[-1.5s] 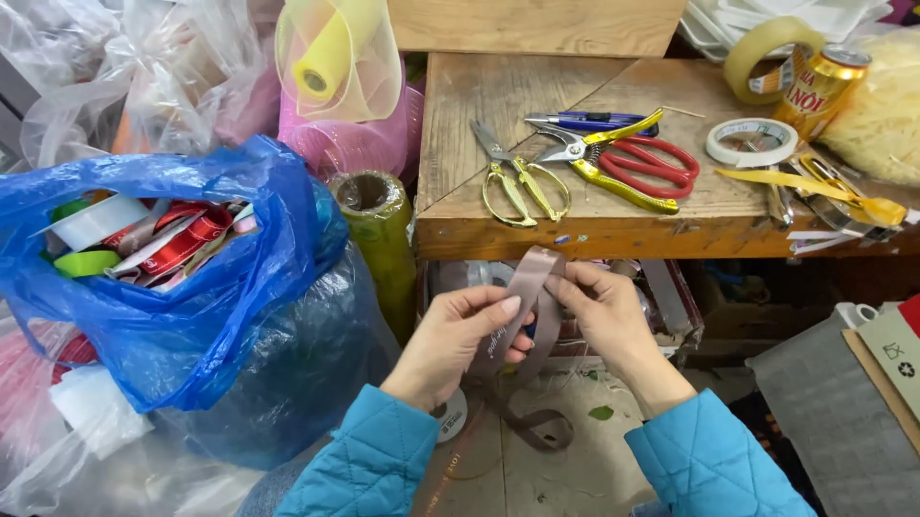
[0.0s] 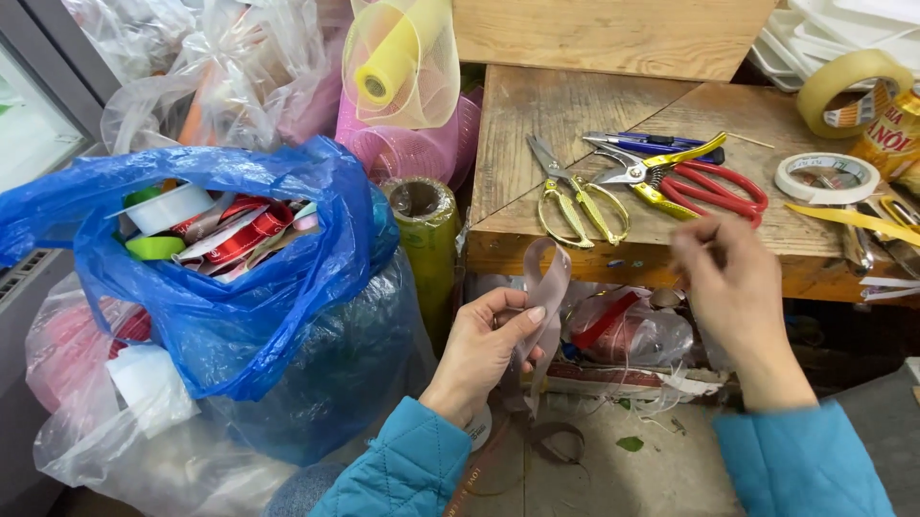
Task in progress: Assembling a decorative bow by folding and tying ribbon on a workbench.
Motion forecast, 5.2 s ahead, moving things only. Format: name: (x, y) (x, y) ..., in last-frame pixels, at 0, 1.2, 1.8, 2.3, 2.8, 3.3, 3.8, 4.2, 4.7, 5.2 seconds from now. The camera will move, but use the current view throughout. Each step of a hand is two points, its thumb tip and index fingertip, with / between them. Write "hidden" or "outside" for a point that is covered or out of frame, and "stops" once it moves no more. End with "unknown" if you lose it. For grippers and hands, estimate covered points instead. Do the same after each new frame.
mauve satin ribbon: (543, 309) (569, 348) (565, 329) (567, 331) (575, 332) (587, 333) (589, 338) (682, 338) (755, 351) (597, 403)
left hand: (542, 313)/(538, 312) (563, 343)/(574, 335) (570, 327)/(567, 330) (571, 329)/(571, 331) (579, 332)/(581, 328) (596, 345)/(596, 340) (597, 349)/(596, 342) (645, 413)/(640, 445) (547, 385)/(554, 385) (556, 345)/(541, 409)
right hand: (679, 245)/(673, 246) (584, 350)/(575, 340) (596, 341)/(593, 328) (601, 335)/(600, 325) (602, 335)/(604, 321) (593, 341)/(585, 331) (587, 341)/(585, 338) (701, 287)/(708, 279) (782, 341)/(781, 319) (582, 439)/(591, 433)

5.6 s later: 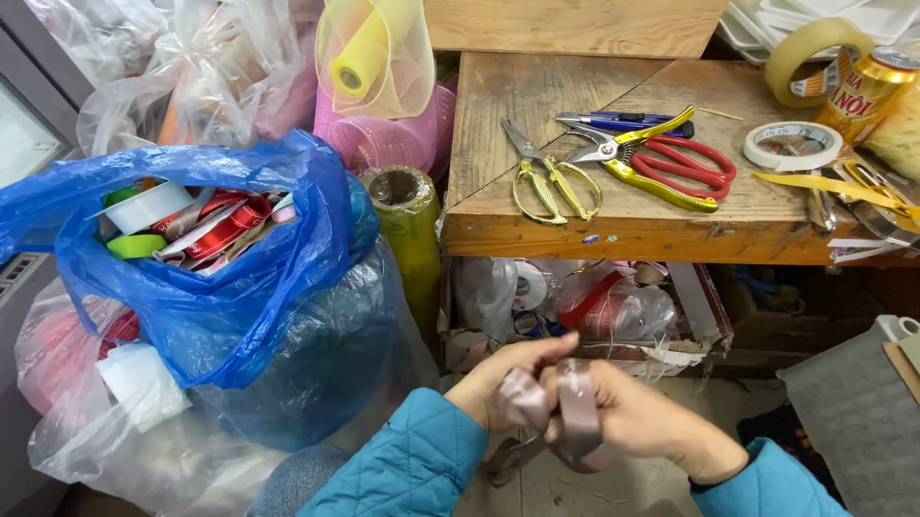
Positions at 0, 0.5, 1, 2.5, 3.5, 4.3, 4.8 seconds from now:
mauve satin ribbon: (558, 406) (565, 328) (575, 326) (577, 333) (624, 347) (601, 321) (588, 325)
left hand: (575, 339)/(562, 370) (540, 298)/(532, 296) (557, 329)/(553, 302) (551, 348)/(560, 305) (553, 328)/(559, 324) (551, 339)/(545, 305) (553, 346)/(568, 314)
right hand: (540, 428)/(553, 432) (569, 327)/(565, 331) (577, 321)/(573, 323) (546, 330)/(553, 329) (609, 341)/(593, 339) (600, 333)/(603, 342) (586, 337)/(573, 326)

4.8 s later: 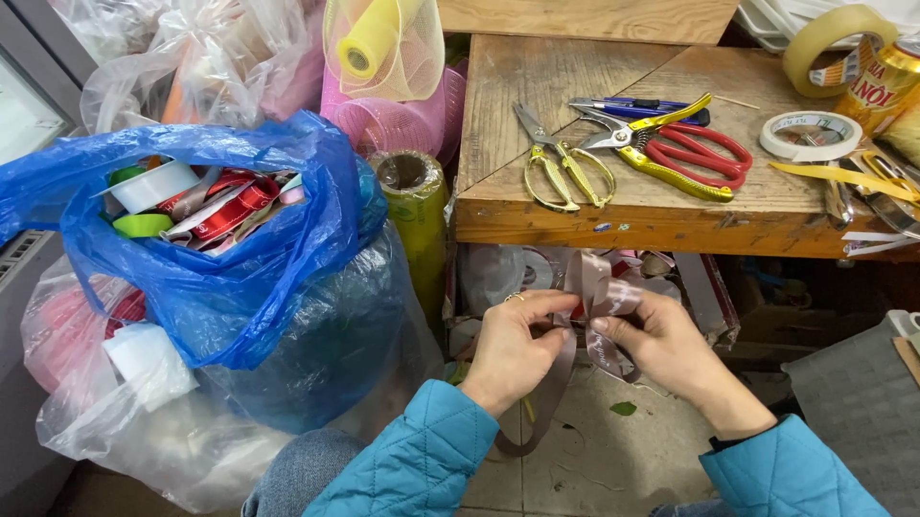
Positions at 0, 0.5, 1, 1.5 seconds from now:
left hand: (561, 332)/(577, 301) (565, 327)/(566, 284) (583, 335)/(576, 288) (579, 341)/(581, 287)
right hand: (594, 323)/(581, 313) (591, 313)/(589, 315) (576, 316)/(578, 312) (579, 325)/(579, 327)

